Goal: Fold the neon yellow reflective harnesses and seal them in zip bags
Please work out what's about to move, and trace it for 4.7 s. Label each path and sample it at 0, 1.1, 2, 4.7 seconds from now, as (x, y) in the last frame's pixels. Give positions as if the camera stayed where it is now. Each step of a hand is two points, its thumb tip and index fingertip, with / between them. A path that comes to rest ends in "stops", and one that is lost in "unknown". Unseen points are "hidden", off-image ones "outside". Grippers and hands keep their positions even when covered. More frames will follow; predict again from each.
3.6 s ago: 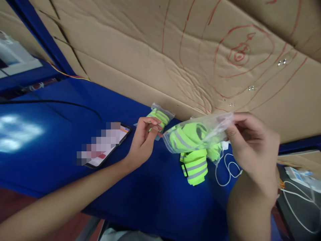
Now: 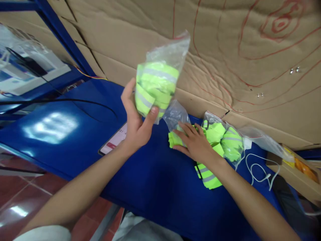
neon yellow reflective harness: (183, 137) (190, 129) stops
neon yellow reflective harness: (154, 88) (185, 151) (185, 152) (189, 174)
clear zip bag: (160, 77) (189, 155) (187, 155) (266, 109)
left hand: (159, 111)/(138, 81) (203, 187)/(195, 183) (194, 177)/(191, 181) (185, 145)/(188, 134)
right hand: (174, 146)/(173, 131) (202, 180)/(203, 180) (197, 181)/(197, 181) (303, 109)/outside

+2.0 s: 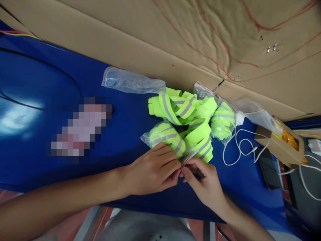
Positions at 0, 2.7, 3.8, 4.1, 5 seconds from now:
clear zip bag: (133, 82) (133, 82) (174, 95) (172, 101) (184, 97)
neon yellow reflective harness: (167, 139) (171, 166) stops
clear zip bag: (170, 143) (276, 70) (177, 95) (175, 99) (191, 93)
clear zip bag: (256, 113) (256, 113) (255, 108) (260, 60) (205, 87)
left hand: (178, 167)/(175, 171) (162, 132)/(164, 117) (169, 119)/(172, 94) (161, 112)/(168, 105) (148, 92)/(141, 78)
right hand: (182, 170)/(182, 169) outside (260, 110)/(256, 101) (255, 86)/(247, 56) (189, 115)/(173, 96)

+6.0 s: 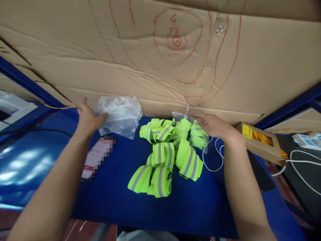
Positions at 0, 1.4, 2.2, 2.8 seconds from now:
neon yellow reflective harness: (199, 135) (178, 143) (173, 158) (173, 154)
clear zip bag: (199, 133) (182, 140) (173, 161) (172, 158)
clear zip bag: (119, 112) (118, 119) stops
left hand: (115, 112)/(94, 94) (171, 172)/(175, 178) (166, 180)/(155, 183) (164, 180)/(165, 179)
right hand: (198, 122)/(194, 117) (182, 126)/(194, 128) (167, 177)/(170, 176) (164, 182)/(164, 175)

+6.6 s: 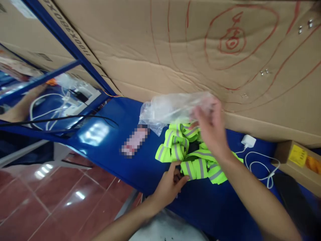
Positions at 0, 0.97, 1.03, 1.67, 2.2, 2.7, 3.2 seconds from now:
clear zip bag: (153, 118) (153, 118) (153, 118) (157, 115) (155, 114) (146, 106) (146, 106)
clear zip bag: (154, 116) (154, 116) (154, 116) (158, 113) (155, 114) (146, 106) (146, 106)
clear zip bag: (182, 108) (157, 115) (157, 115) (157, 111) (154, 112) (146, 105) (146, 105)
neon yellow reflective harness: (210, 130) (210, 130) (210, 130) (209, 131) (226, 123) (207, 122) (206, 132)
clear zip bag: (210, 126) (210, 126) (210, 126) (207, 127) (227, 117) (206, 116) (211, 132)
clear zip bag: (153, 115) (153, 115) (153, 115) (157, 113) (155, 113) (146, 105) (146, 105)
left hand: (189, 176)/(184, 167) (160, 130)/(159, 115) (152, 134)/(153, 120) (155, 115)/(157, 111) (155, 117)/(157, 111) (191, 122)/(192, 118) (219, 136)/(212, 136)

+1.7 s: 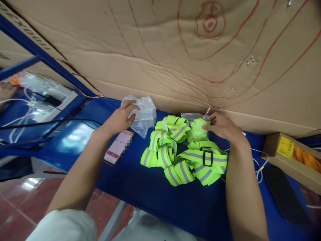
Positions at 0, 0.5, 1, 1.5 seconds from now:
clear zip bag: (141, 115) (138, 115) (109, 110) (109, 110)
clear zip bag: (141, 114) (138, 115) (110, 109) (110, 109)
clear zip bag: (140, 112) (137, 113) (110, 108) (110, 108)
neon yellow reflective harness: (199, 129) (210, 122) (178, 125) (184, 135)
clear zip bag: (197, 125) (210, 115) (176, 117) (186, 135)
clear zip bag: (140, 113) (137, 114) (109, 109) (109, 109)
left hand: (138, 116)/(141, 111) (138, 118)/(141, 112) (167, 126)/(170, 120) (203, 140)/(197, 138)
right hand: (203, 126)/(208, 121) (219, 120)/(234, 113) (202, 127)/(203, 117) (192, 130)/(199, 136)

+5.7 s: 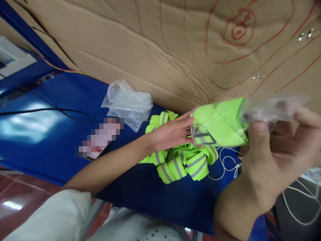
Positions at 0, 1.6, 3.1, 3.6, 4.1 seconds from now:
neon yellow reflective harness: (221, 123) (219, 122) (211, 124) (208, 118) (199, 128)
clear zip bag: (243, 119) hidden hidden hidden (232, 124)
left hand: (196, 117)/(207, 113) (198, 134)/(199, 114) (200, 126)/(203, 114) (192, 122)/(194, 109) (190, 132)/(199, 122)

